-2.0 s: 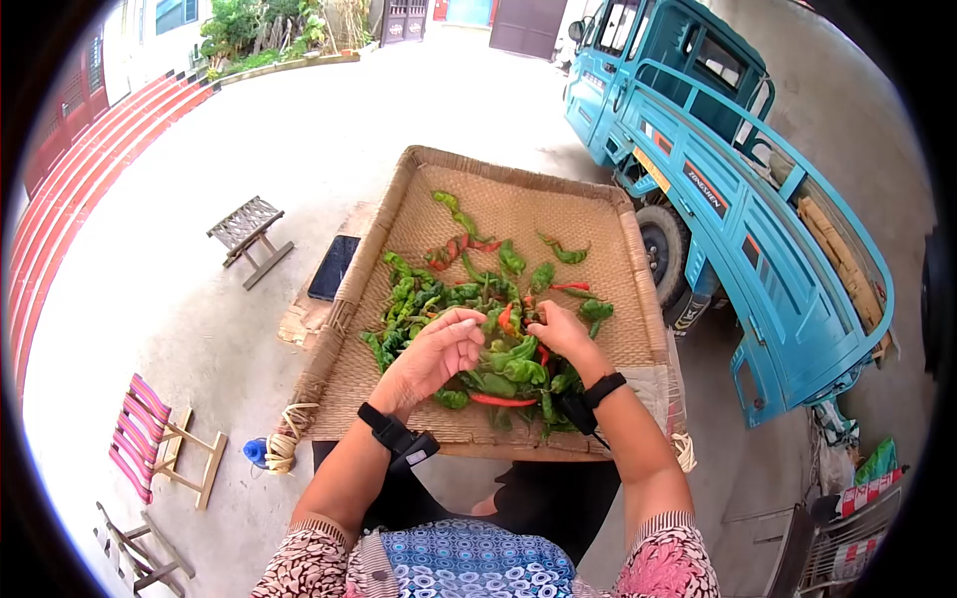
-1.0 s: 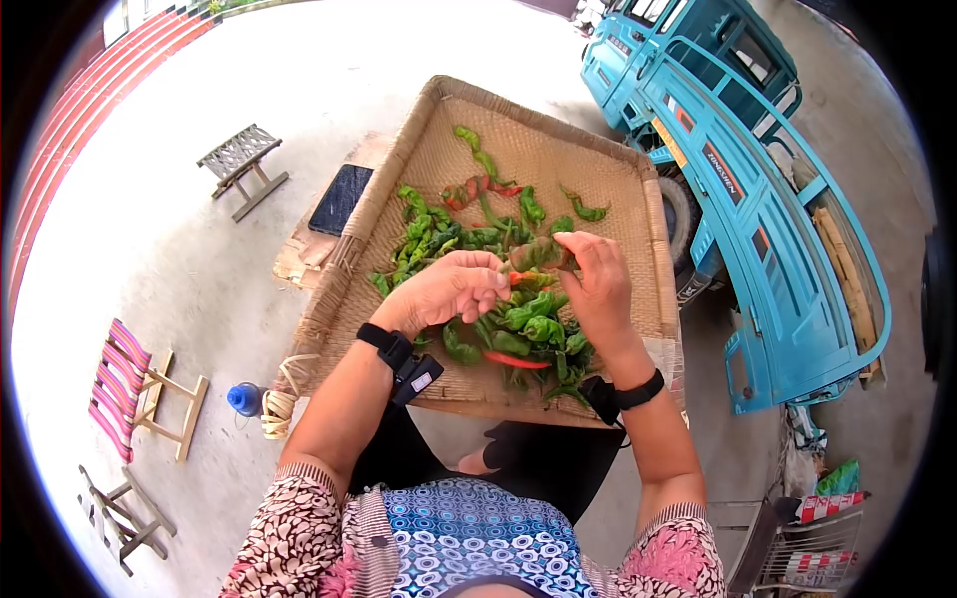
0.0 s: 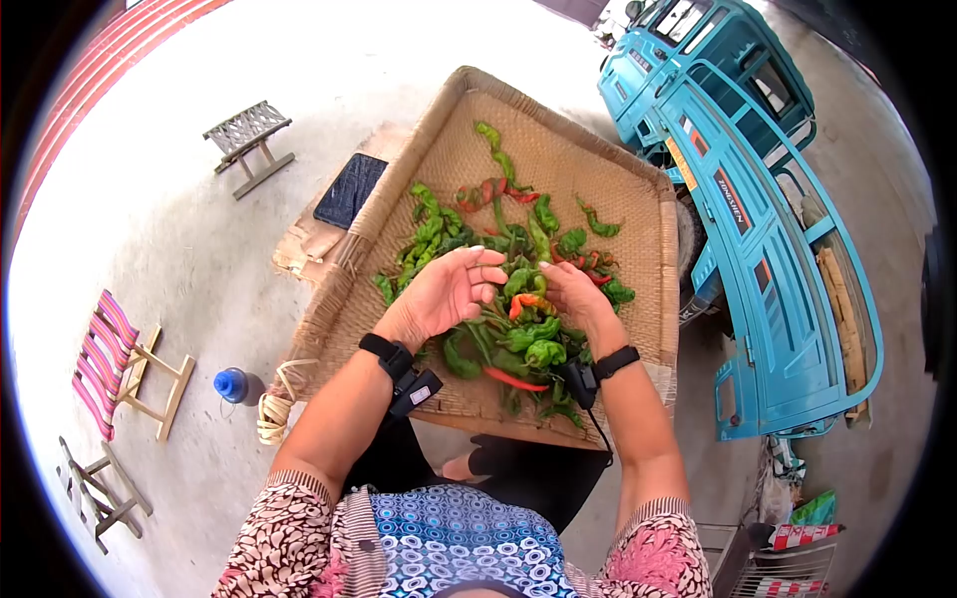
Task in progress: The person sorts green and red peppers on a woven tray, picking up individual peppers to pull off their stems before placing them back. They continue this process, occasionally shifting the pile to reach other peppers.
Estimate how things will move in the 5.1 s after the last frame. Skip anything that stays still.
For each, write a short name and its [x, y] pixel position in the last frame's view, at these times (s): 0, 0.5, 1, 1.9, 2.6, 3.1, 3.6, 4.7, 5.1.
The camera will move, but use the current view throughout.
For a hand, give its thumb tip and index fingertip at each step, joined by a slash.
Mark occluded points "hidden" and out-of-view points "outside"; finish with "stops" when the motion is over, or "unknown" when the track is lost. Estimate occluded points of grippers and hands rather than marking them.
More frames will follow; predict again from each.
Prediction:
long twisted light green pepper: [540, 247] [620, 254] [575, 277] [572, 200] stops
small dark green pepper: hidden hidden hidden hidden [526, 241] [526, 302] [584, 193] hidden hidden
left hand: [475, 248]/[501, 261] [507, 281]/[516, 297] [515, 311]/[509, 325] [459, 243]/[462, 266] [458, 246]/[464, 264] [481, 259]/[487, 288] [457, 244]/[458, 269] [487, 270]/[498, 298] [491, 277]/[499, 318]
right hand: [546, 259]/[539, 267] [633, 253]/[625, 242] [598, 258]/[590, 260] [543, 254]/[549, 243] [532, 250]/[538, 249] [541, 306]/[538, 294] [577, 234]/[574, 229] [606, 262]/[614, 255] [644, 258]/[648, 249]

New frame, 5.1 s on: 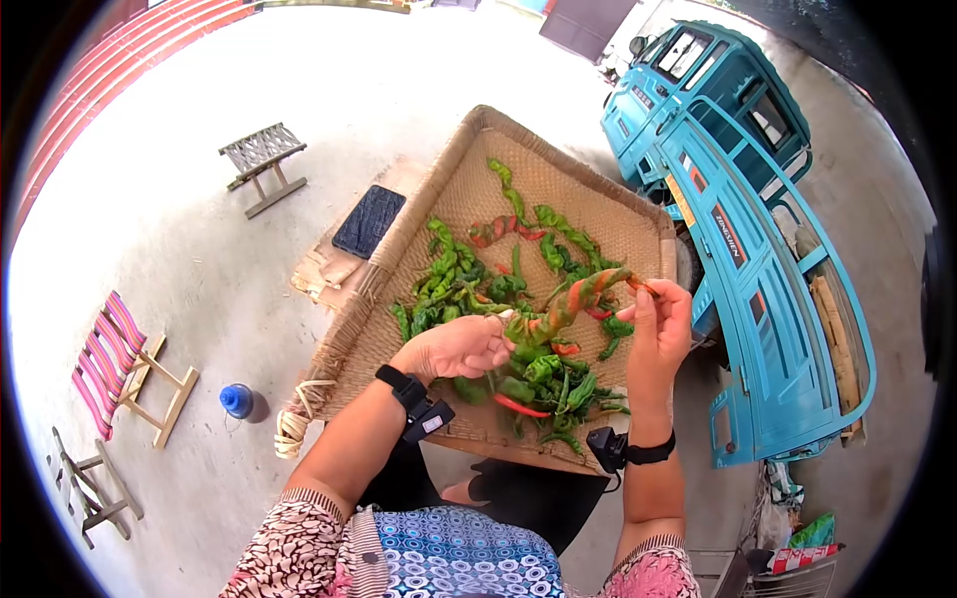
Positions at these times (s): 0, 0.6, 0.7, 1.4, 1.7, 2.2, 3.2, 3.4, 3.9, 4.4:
twisted red and green pepper: [574, 300] [573, 298] [567, 301] [546, 304] [550, 288] [578, 311] stops
wrinkled green pepper: hidden hidden hidden hidden hidden [507, 321] [568, 257] [548, 255] stops
slender light green pepper: hidden hidden hidden hidden hidden hidden hidden hidden [533, 334] [542, 300]
left hand: [502, 310]/[509, 348] [490, 287]/[509, 327] [494, 292]/[517, 334] [502, 300]/[498, 318] [482, 278]/[494, 311] [487, 288]/[495, 314] [509, 312]/[523, 324] [497, 303]/[518, 310] [489, 294]/[508, 302] [511, 319]/[518, 335]
right hand: [643, 294]/[647, 286] [639, 304]/[641, 296] [640, 309]/[641, 300] [594, 336]/[611, 301] [597, 321]/[602, 304] [530, 333]/[530, 308] [565, 272]/[559, 270] [567, 280]/[570, 272] [553, 340]/[547, 323] [540, 310]/[538, 304]

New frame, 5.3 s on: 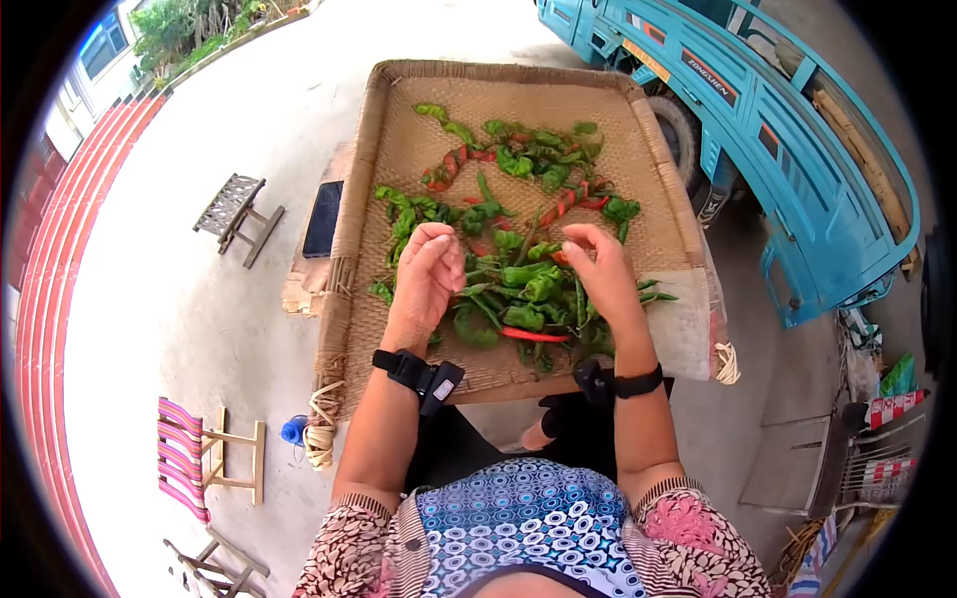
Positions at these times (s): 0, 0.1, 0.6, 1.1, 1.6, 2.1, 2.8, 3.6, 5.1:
woven tray: [508, 232] [508, 232] [508, 232] [508, 232] [514, 227] [525, 260] [526, 286] [522, 258] [522, 258]
curved orange-red pepper: [561, 257] [573, 259] [577, 265] [572, 261] [571, 329] stops
curly light green pepper: hidden hidden hidden hidden hidden hidden hidden [523, 332] [618, 206]
left hand: [443, 237]/[446, 231] [448, 238]/[451, 231] [529, 262]/[532, 260] [546, 296]/[543, 272] [350, 221]/[310, 214] [346, 255]/[331, 260] [349, 320]/[318, 294] [511, 330]/[488, 321] [486, 298]/[487, 253]
right hand: [564, 247]/[569, 229] [572, 273]/[580, 253] [590, 245]/[586, 265] [597, 253]/[587, 259] [680, 232]/[701, 226] [715, 249]/[707, 264] [706, 312]/[713, 305] [558, 346]/[550, 326] [627, 258]/[611, 237]

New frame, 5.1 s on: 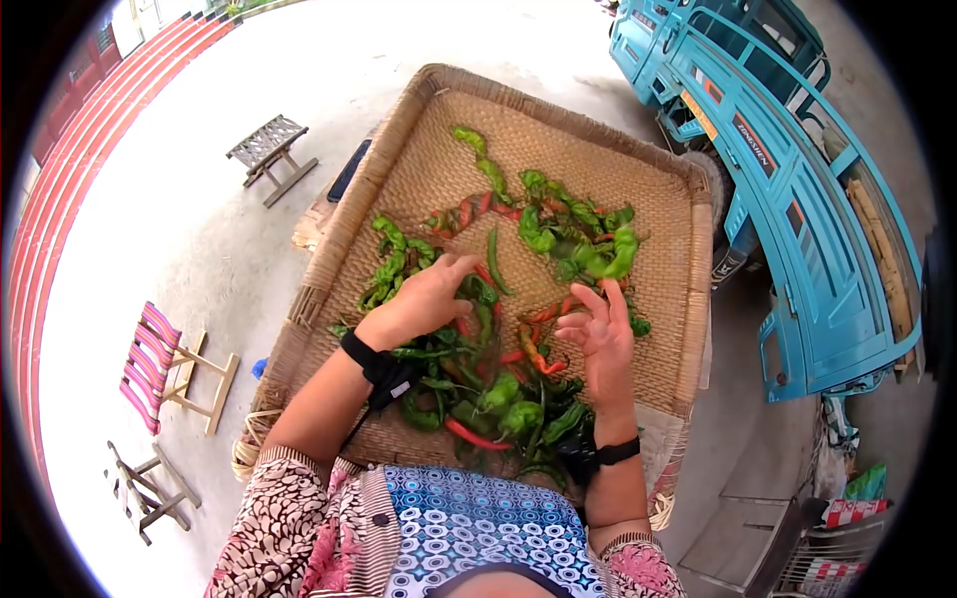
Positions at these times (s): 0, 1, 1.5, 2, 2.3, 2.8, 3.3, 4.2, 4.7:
curly light green pepper: [615, 257] [651, 217] stops
stubby green pepper: hidden [572, 303] [578, 259] [578, 259] [578, 259] hidden hidden hidden hidden
small light green pepper: hidden hidden hidden [521, 309] [527, 317] [580, 260] [580, 260] [580, 260] hidden
smooth red chili: [486, 277] [486, 277] [486, 277] [486, 277] [486, 277] [486, 277] [491, 316] [520, 287] [577, 234]
left hand: [466, 305]/[480, 265] [494, 315]/[506, 292] [480, 340]/[489, 320] [508, 302]/[513, 291] [515, 301]/[525, 289] [451, 282]/[464, 253] [457, 305]/[475, 289] [490, 283]/[488, 274] [412, 249]/[405, 224]
right hand: [603, 309]/[595, 284] [587, 317]/[591, 288] [570, 328]/[560, 314] [561, 329]/[557, 305] [533, 350]/[531, 331] [591, 312]/[587, 293] unknown

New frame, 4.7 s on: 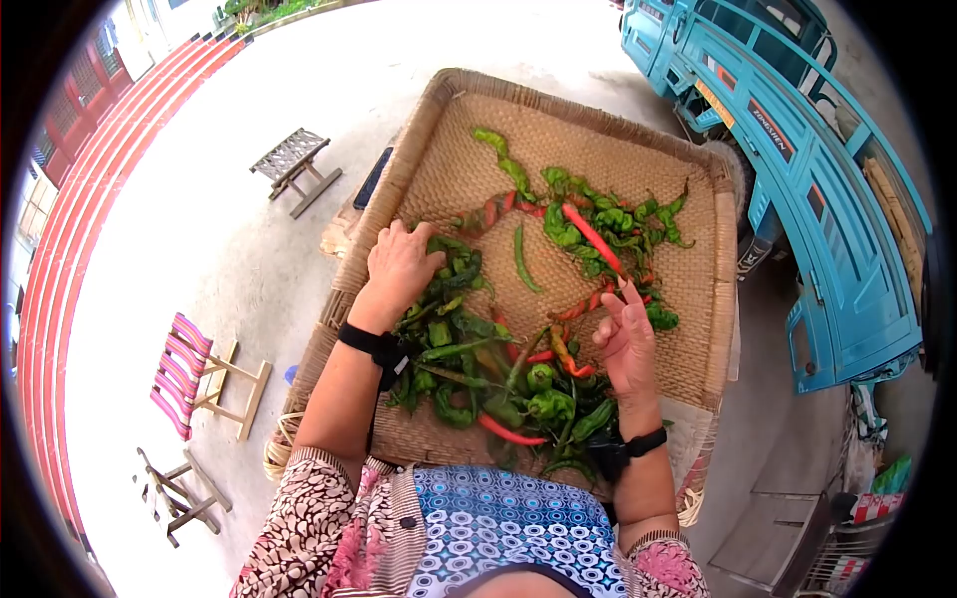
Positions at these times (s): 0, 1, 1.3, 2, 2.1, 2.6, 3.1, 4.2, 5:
smooth red chili: [592, 236] [567, 248] stops
plump light green pepper: hidden [548, 334] [616, 260] [623, 265] [623, 265] [623, 265] hidden hidden hidden
long crooked green pepper: hidden [452, 244] [466, 247] [488, 235] [519, 237] [533, 310] [613, 249] hidden hidden
curved dark green pepper: hidden hidden hidden [493, 288] [493, 288] [497, 296] [499, 301] [617, 236] hidden
left hand: [437, 255]/[429, 231] [542, 367]/[576, 303] [458, 259]/[473, 233] [457, 240]/[451, 223] [470, 251]/[466, 234] [502, 294]/[504, 270] [477, 302]/[484, 280] [460, 276]/[461, 260] [531, 290]/[541, 285]
right hand: [630, 306]/[618, 288] [574, 344]/[568, 332] [639, 301]/[637, 278] [608, 319]/[598, 304] [606, 322]/[596, 304] [593, 327]/[580, 313] [648, 307]/[656, 282] [643, 310]/[635, 285] [561, 359]/[554, 335]

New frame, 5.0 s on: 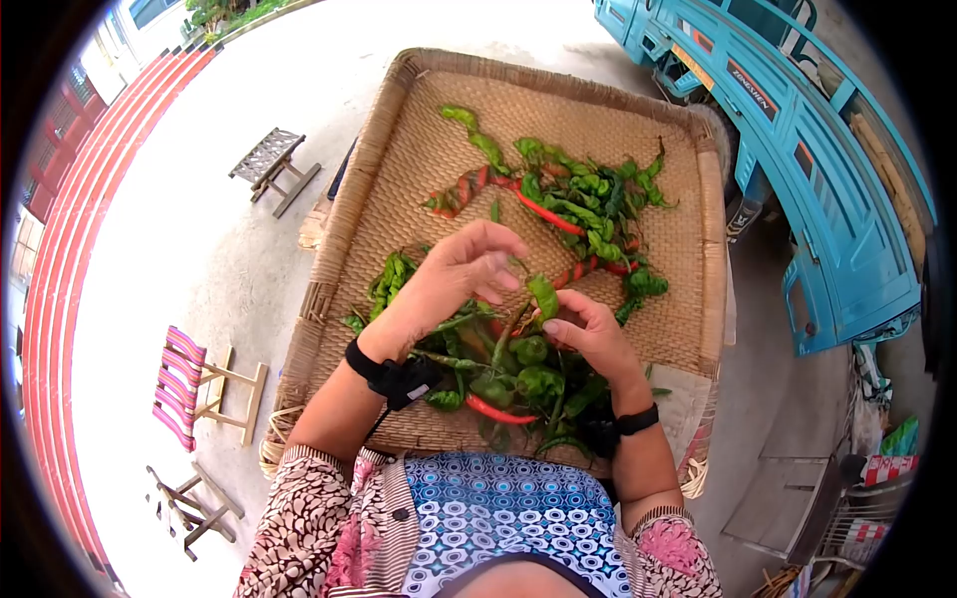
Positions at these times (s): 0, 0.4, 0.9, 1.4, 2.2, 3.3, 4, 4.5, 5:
short light green pepper: [543, 296] [619, 230] stops
thin dark green pepper: hidden [435, 258] [432, 258] [431, 258] hidden [533, 278] hidden hidden hidden
tiny dark green pepper: hidden hidden hidden hidden hidden hidden hidden [496, 288] [558, 159]
left hand: [505, 254]/[516, 249] [423, 262]/[426, 243] [419, 246]/[427, 237] [410, 248]/[409, 244] [418, 277]/[410, 263] [521, 293]/[513, 276] [443, 308]/[446, 293] [481, 298]/[484, 275] [457, 317]/[476, 308]
right hand: [547, 326]/[538, 302] [620, 275]/[608, 252] [592, 288]/[578, 271] [586, 292]/[572, 276] [587, 292]/[573, 277] [525, 308]/[528, 289] [588, 232]/[579, 224] [529, 279]/[517, 304] [545, 275]/[532, 266]

